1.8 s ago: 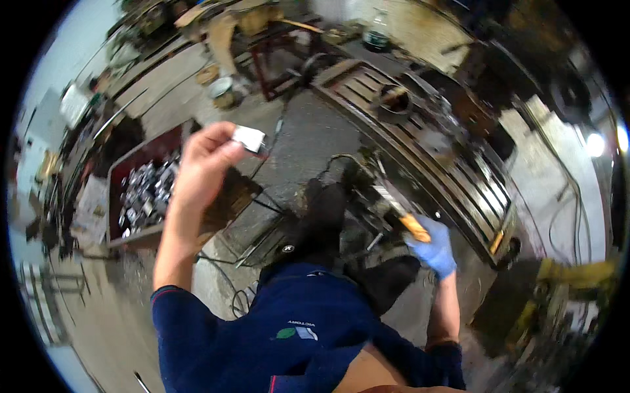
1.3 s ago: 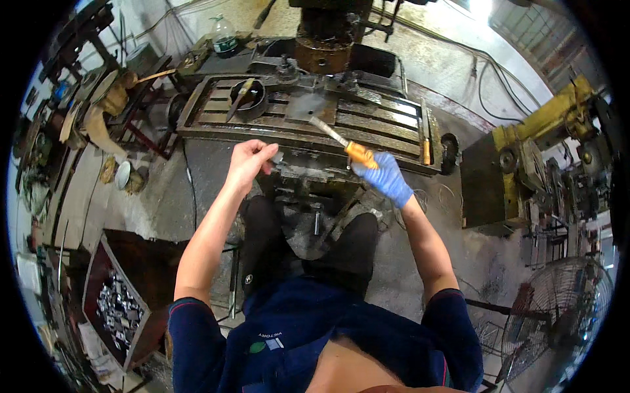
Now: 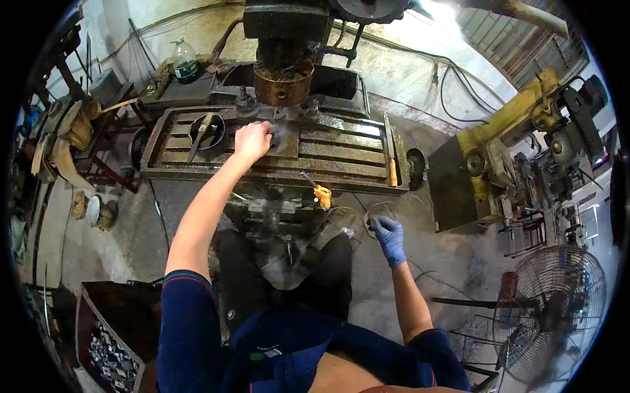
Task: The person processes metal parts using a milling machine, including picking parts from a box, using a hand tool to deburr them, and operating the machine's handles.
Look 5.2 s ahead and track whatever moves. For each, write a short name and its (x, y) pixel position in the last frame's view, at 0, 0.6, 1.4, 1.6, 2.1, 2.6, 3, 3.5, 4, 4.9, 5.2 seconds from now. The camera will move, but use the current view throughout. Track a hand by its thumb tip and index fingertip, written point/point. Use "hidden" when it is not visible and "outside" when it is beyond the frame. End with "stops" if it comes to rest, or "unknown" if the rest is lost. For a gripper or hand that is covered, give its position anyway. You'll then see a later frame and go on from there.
long machine feed lever: (504, 8) (504, 8) (466, 69) (451, 78) (451, 79) (444, 83) (438, 88) (435, 96) (441, 95) (462, 62) (489, 78)
small shiny metal block: (273, 131) (277, 114) (275, 116) (274, 116) (276, 116) (275, 120) (275, 120) (275, 120) hidden hidden hidden
left hand: (269, 136)/(269, 129) (278, 123)/(273, 113) (278, 122)/(269, 118) (278, 123)/(269, 117) (277, 122)/(269, 118) (248, 164)/(250, 153) (214, 224)/(214, 217) (200, 249)/(202, 247) (183, 178)/(182, 173) (96, 316)/(93, 322) (96, 311)/(89, 316)
right hand: (371, 223)/(371, 219) (479, 134)/(485, 126) (533, 130)/(515, 119) (504, 146)/(489, 138) (503, 141)/(488, 136) (493, 153)/(476, 143) (477, 157)/(461, 153) (463, 160)/(453, 140) (468, 141)/(464, 129) (510, 101)/(515, 95) (523, 128)/(535, 114)

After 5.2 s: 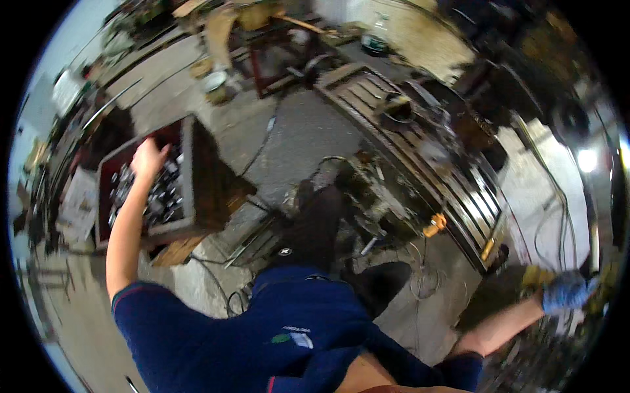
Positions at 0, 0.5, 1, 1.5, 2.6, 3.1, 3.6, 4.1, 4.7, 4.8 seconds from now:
orange air blow gun with metal nozzle: (436, 223) (436, 223) (454, 222) (448, 187) (459, 212) (436, 220) stops
long machine feed lever: (594, 221) (603, 197) (603, 197) (603, 197) (603, 197) (603, 197) (603, 197) (590, 198) (583, 205) (577, 202)
small shiny metal block: hidden (134, 121) (386, 146) (379, 153) (451, 155) (446, 149) (448, 139) stops
left hand: (167, 146)/(154, 145) (117, 116)/(126, 110) (358, 137)/(375, 132) (366, 153)/(371, 149) (437, 157)/(447, 153) (437, 152)/(440, 147) (442, 144)/(438, 133) stops
right hand: (587, 274)/(598, 270) (437, 237)/(434, 235) (439, 225)/(442, 226) (443, 201)/(450, 211) (449, 219)/(450, 215) (437, 238)/(443, 236) (544, 245)/(545, 241) (601, 272)/(601, 249) (589, 267)/(584, 258) (579, 266)/(573, 258)

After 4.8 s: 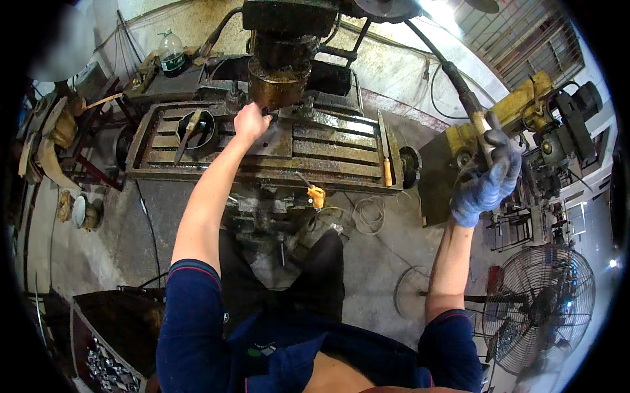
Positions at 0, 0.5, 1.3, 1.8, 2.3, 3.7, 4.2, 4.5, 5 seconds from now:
long machine feed lever: (461, 87) (460, 81) (461, 85) (458, 94) (447, 94) (462, 95) (501, 92) (518, 36) (518, 36)
wooden-handled oil brush: (188, 134) (188, 132) (233, 125) (252, 120) (201, 125) (193, 131) stops
left hand: (269, 117)/(259, 113) (184, 145)/(181, 125) (232, 126)/(234, 123) (246, 124)/(244, 119) (192, 135)/(192, 130) (58, 315)/(51, 305) (92, 315)/(85, 324) (86, 320)/(84, 322) (76, 314)/(63, 303)
right hand: (511, 156)/(495, 146) (514, 158)/(499, 144) (511, 154)/(495, 139) (499, 164)/(482, 155) (483, 163)/(467, 145) (502, 146)/(499, 120) (518, 154)/(523, 128) (457, 176)/(449, 154) (308, 196)/(309, 194)

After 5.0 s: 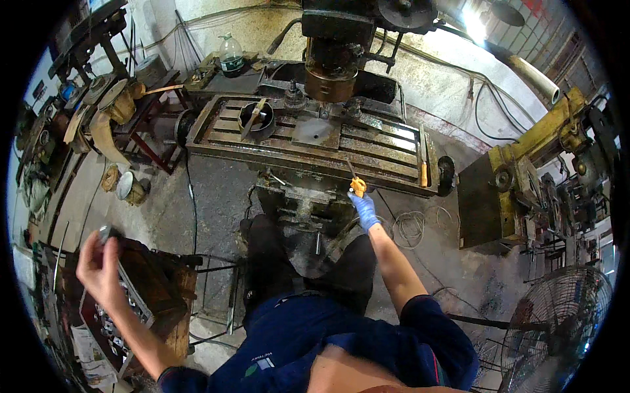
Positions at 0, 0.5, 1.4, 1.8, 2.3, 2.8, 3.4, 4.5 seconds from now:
orange air blow gun with metal nozzle: (357, 184) (351, 162) (343, 191) (377, 163) (355, 188) stops
long machine feed lever: (506, 57) (506, 57) (506, 57) (506, 57) (506, 57) (506, 57) (485, 47) (469, 80)
small shiny metal block: (104, 234) (236, 197) (284, 178) (316, 141) (310, 130) (317, 111) stops
left hand: (109, 241)/(99, 231) (231, 194)/(232, 192) (281, 173)/(282, 174) (316, 140)/(314, 140) (307, 134)/(308, 129) (319, 119)/(315, 112) (316, 118)/(309, 115) (305, 128)/(305, 121)
right hand: (349, 193)/(350, 192) (351, 178)/(365, 169) (348, 211)/(361, 210) (369, 177)/(371, 173) (362, 189)/(366, 189) (420, 190)/(421, 190) (568, 96)/(548, 70) (516, 144)/(502, 134)

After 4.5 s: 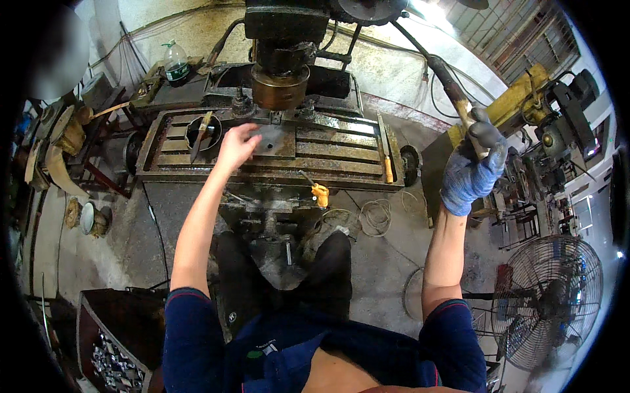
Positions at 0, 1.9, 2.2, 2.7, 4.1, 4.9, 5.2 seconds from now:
orange air blow gun with metal nozzle: (319, 192) (319, 192) (319, 192) (319, 192) (311, 172) (320, 218) (334, 172)
long machine feed lever: (448, 81) (439, 92) (445, 76) (498, 69) (495, 16) stops
small shiny metal block: hidden hidden hidden hidden (218, 228) (262, 187) (265, 139)
left hand: (260, 137)/(259, 129) (127, 196)/(125, 179) (92, 340)/(84, 330) (111, 344)/(103, 337) (211, 224)/(211, 223) (257, 177)/(259, 181) (268, 144)/(266, 139)
right hand: (498, 148)/(482, 136) (477, 132)/(468, 112) (500, 126)/(487, 95) (516, 80)/(519, 77) (315, 191)/(331, 182) (327, 234)/(341, 227) (328, 187)/(329, 181)

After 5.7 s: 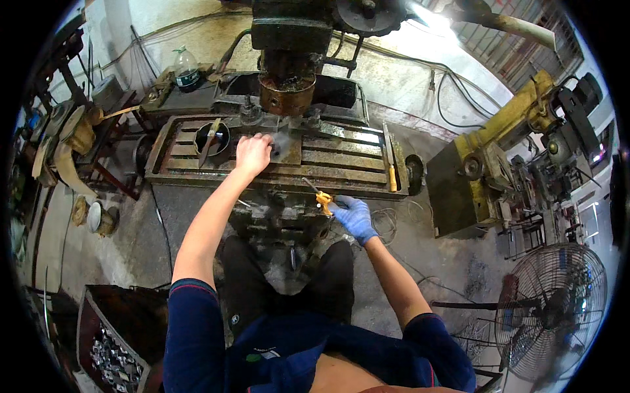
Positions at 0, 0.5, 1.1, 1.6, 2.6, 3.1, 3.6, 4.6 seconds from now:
long machine feed lever: (492, 20) (492, 20) (466, 53) (439, 74) (451, 78) (471, 76) (480, 63) (472, 58)
small shiny metal block: (270, 142) (280, 123) (277, 125) (280, 124) (285, 124) hidden hidden hidden
left hand: (268, 147)/(269, 143) (282, 133)/(279, 127) (278, 130)/(270, 127) (279, 130)/(270, 127) (281, 130)/(271, 128) (288, 129)/(290, 116) outside outside
right hand: (330, 207)/(336, 201) (392, 205)/(393, 198) (551, 98)/(534, 75) (510, 135)/(489, 129) (514, 127)/(492, 132) (518, 103)/(494, 110) (510, 72)/(505, 62) (505, 77)/(524, 62)

